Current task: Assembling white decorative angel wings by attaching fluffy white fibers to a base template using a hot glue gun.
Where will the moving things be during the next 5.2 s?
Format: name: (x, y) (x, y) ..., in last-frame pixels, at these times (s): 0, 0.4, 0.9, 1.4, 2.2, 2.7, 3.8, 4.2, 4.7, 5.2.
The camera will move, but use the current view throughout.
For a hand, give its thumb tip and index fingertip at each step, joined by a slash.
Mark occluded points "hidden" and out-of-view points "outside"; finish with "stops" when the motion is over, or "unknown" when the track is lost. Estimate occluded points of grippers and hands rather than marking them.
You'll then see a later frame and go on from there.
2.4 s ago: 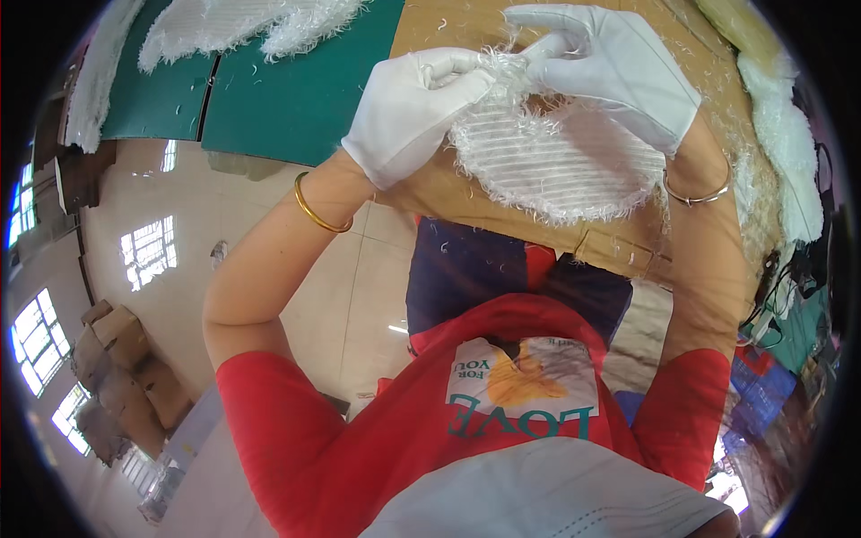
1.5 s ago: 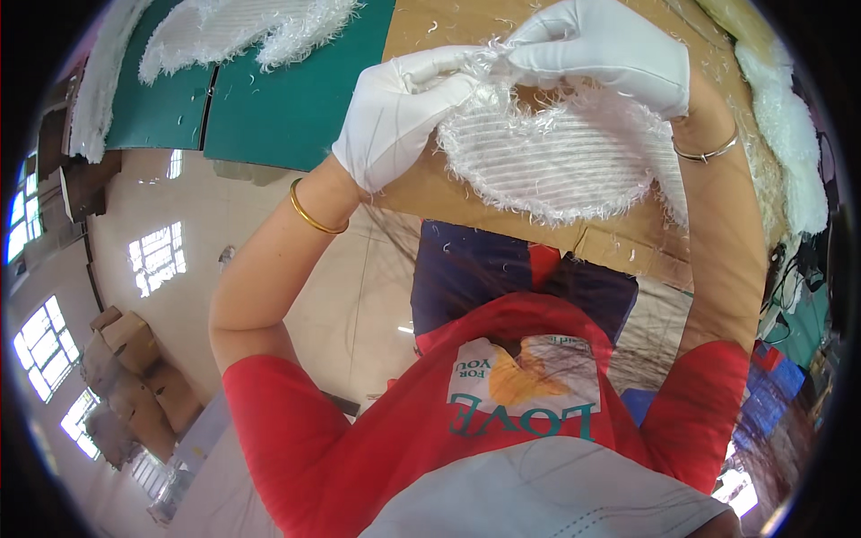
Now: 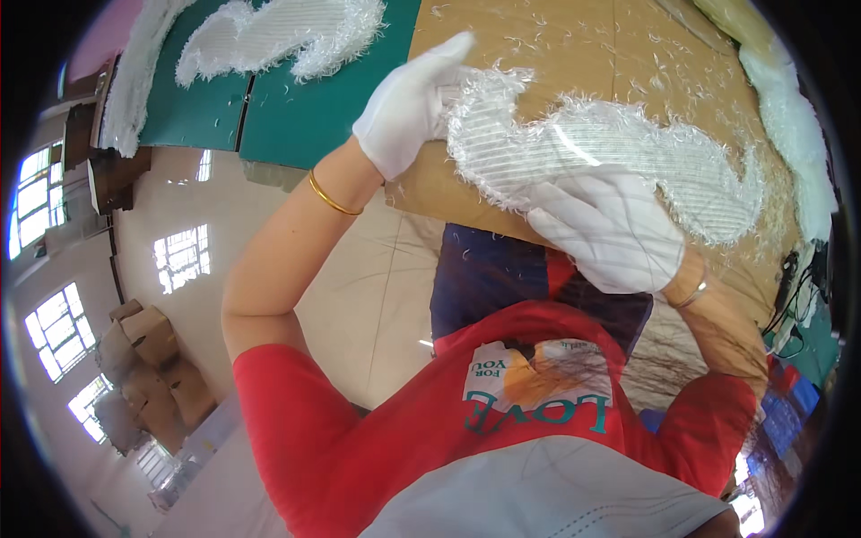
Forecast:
left hand: (475, 67)/(505, 71) (504, 86)/(512, 95) (464, 102)/(470, 101) (473, 108)/(515, 85) (509, 164)/(488, 148) (487, 153)/(474, 137) (482, 184)/(483, 172) (504, 168)/(508, 120) (515, 200)/(527, 176) (541, 194)/(560, 139)
right hand: (575, 243)/(542, 214) (552, 243)/(526, 196) (553, 244)/(529, 199) (554, 239)/(528, 198) (523, 272)/(511, 220) (523, 268)/(514, 219) (515, 262)/(495, 204) (516, 260)/(493, 205) (576, 234)/(572, 191) (567, 226)/(560, 183)

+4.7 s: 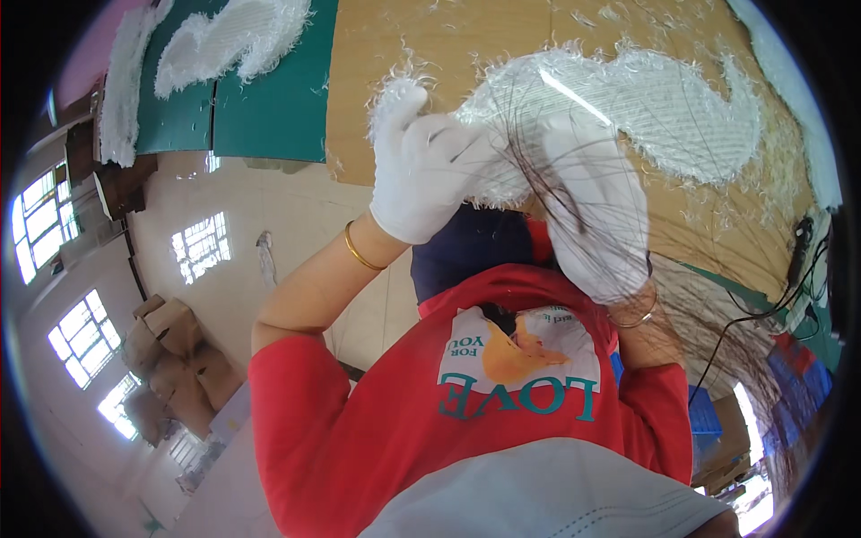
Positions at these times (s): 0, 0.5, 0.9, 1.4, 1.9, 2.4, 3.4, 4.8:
white fluffy wing with clear plastic backing: (592, 101) (596, 98) (604, 93) (609, 98) (584, 88) (604, 31) (722, 104) outside
left hand: (481, 163)/(487, 136) (508, 155)/(524, 92) (523, 122)/(526, 46) (549, 129)/(582, 77) (283, 149)/(288, 123) (364, 86)/(367, 53) (231, 247)/(163, 46) (512, 67)/(544, 25)
right hand: (548, 197)/(538, 148) (543, 188)/(529, 141) (539, 193)/(526, 142) (523, 191)/(514, 154) (745, 149)/(767, 131) (788, 94)/(777, 68) unknown

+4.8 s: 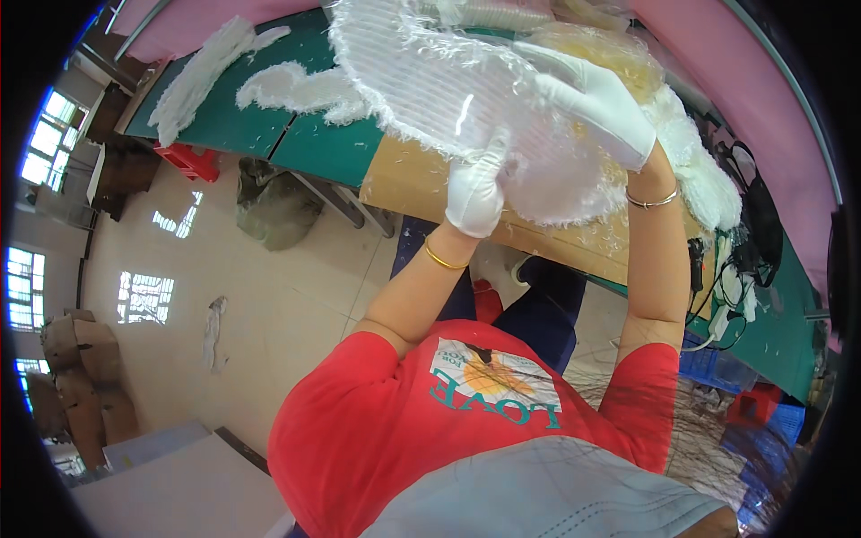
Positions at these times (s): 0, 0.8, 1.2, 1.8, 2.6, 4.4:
white fluffy wing with clear plastic backing: (471, 101) (587, 87) (610, 89) (580, 87) (481, 95) hidden
left hand: (499, 136)/(511, 125) (513, 163)/(507, 141) (485, 122)/(488, 107) (514, 139)/(524, 117) (434, 103)/(438, 86) (240, 264)/(239, 258)
right hand: (529, 75)/(520, 66) (659, 59)/(644, 37) (685, 96)/(678, 81) (617, 109)/(618, 100) (610, 148)/(614, 121) (362, 102)/(377, 86)

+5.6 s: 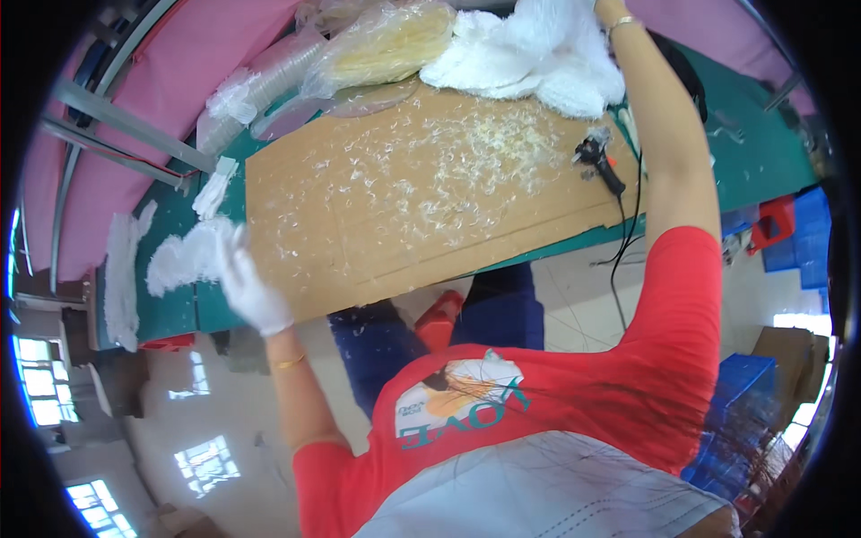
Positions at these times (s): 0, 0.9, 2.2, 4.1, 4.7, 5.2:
white fluffy wing-shaped fabric piece: (552, 34) (486, 22) outside (349, 201) (376, 189) (356, 180)
stack of white fluffy fabric pieces: (525, 51) (496, 47) (543, 11) (499, 100) stops
left hand: (238, 249)/(220, 229) outside outside (259, 235)/(244, 217) (320, 241)/(312, 234) (252, 208)/(252, 199)
right hand: outside outside outside (517, 170)/(489, 142) (463, 170)/(462, 157) (451, 96)/(458, 92)

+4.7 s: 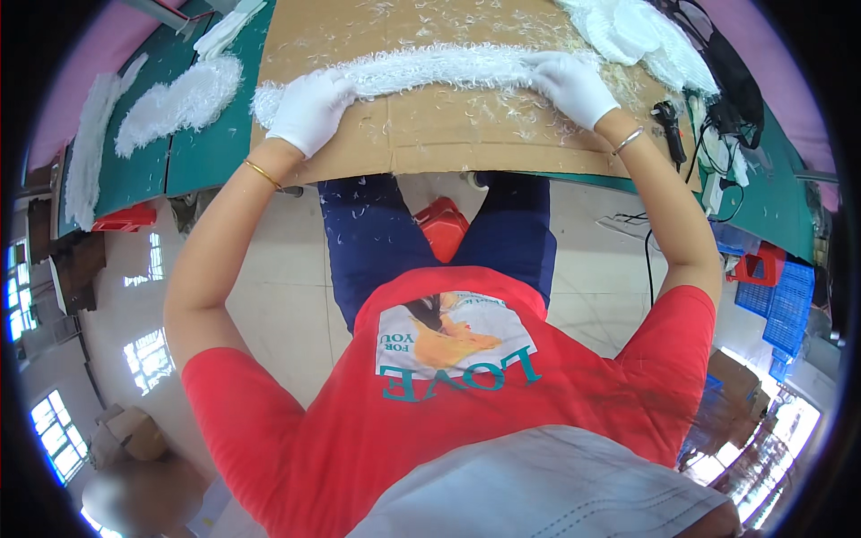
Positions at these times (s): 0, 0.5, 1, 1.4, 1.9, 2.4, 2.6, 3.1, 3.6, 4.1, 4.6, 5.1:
white fluffy wing-shaped fabric piece: (437, 65) (432, 43) (436, 97) (433, 115) (458, 106) (455, 109) (447, 111) (429, 110) (418, 112) (418, 116) (403, 120) (392, 95)
left hand: (353, 100)/(346, 92) (300, 37)/(297, 33) (338, 107)/(337, 67) (363, 129)/(362, 111) (357, 140)/(339, 75) (467, 171)/(466, 116) (459, 180)/(469, 128) (472, 188)/(476, 132) (397, 180)/(366, 146) (309, 215)/(301, 180) (340, 196)/(324, 154) (290, 140)/(267, 122)
right hand: (530, 80)/(530, 70) (556, 14)/(557, 15) (552, 71)/(563, 35) (507, 171)/(485, 137) (575, 85)/(594, 39) (600, 146)/(593, 133) (580, 109)/(569, 94) (478, 112)/(460, 93) (365, 116)/(335, 102) (370, 106)/(343, 84) (304, 107)/(303, 91) (296, 26)/outside

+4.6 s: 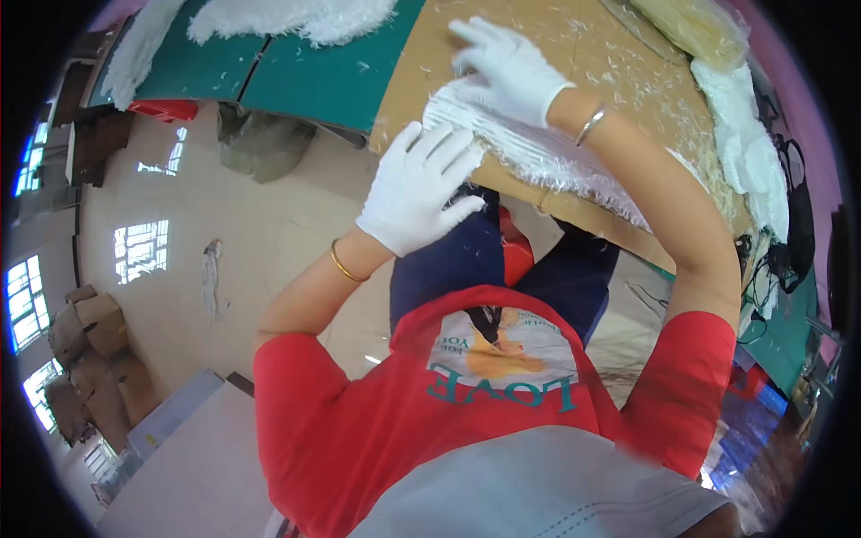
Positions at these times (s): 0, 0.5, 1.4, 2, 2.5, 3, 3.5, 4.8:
white fluffy wing-shaped fabric piece: (572, 161) (590, 143) (580, 149) (568, 152) (574, 156) (572, 153) (588, 149) (575, 145)
left hand: (473, 204)/(477, 152) (446, 118)/(432, 85) (487, 72)/(481, 25) (542, 210)/(582, 173) (537, 213)/(578, 195) (530, 205)/(574, 193) (537, 201)/(574, 185) (630, 195)/(656, 149)
right hand: (460, 80)/(463, 60) outside (650, 187)/(642, 154) (616, 228)/(620, 156) (625, 225)/(624, 156) (658, 247)/(672, 190) (657, 276)/(668, 257) (659, 252)/(660, 225)

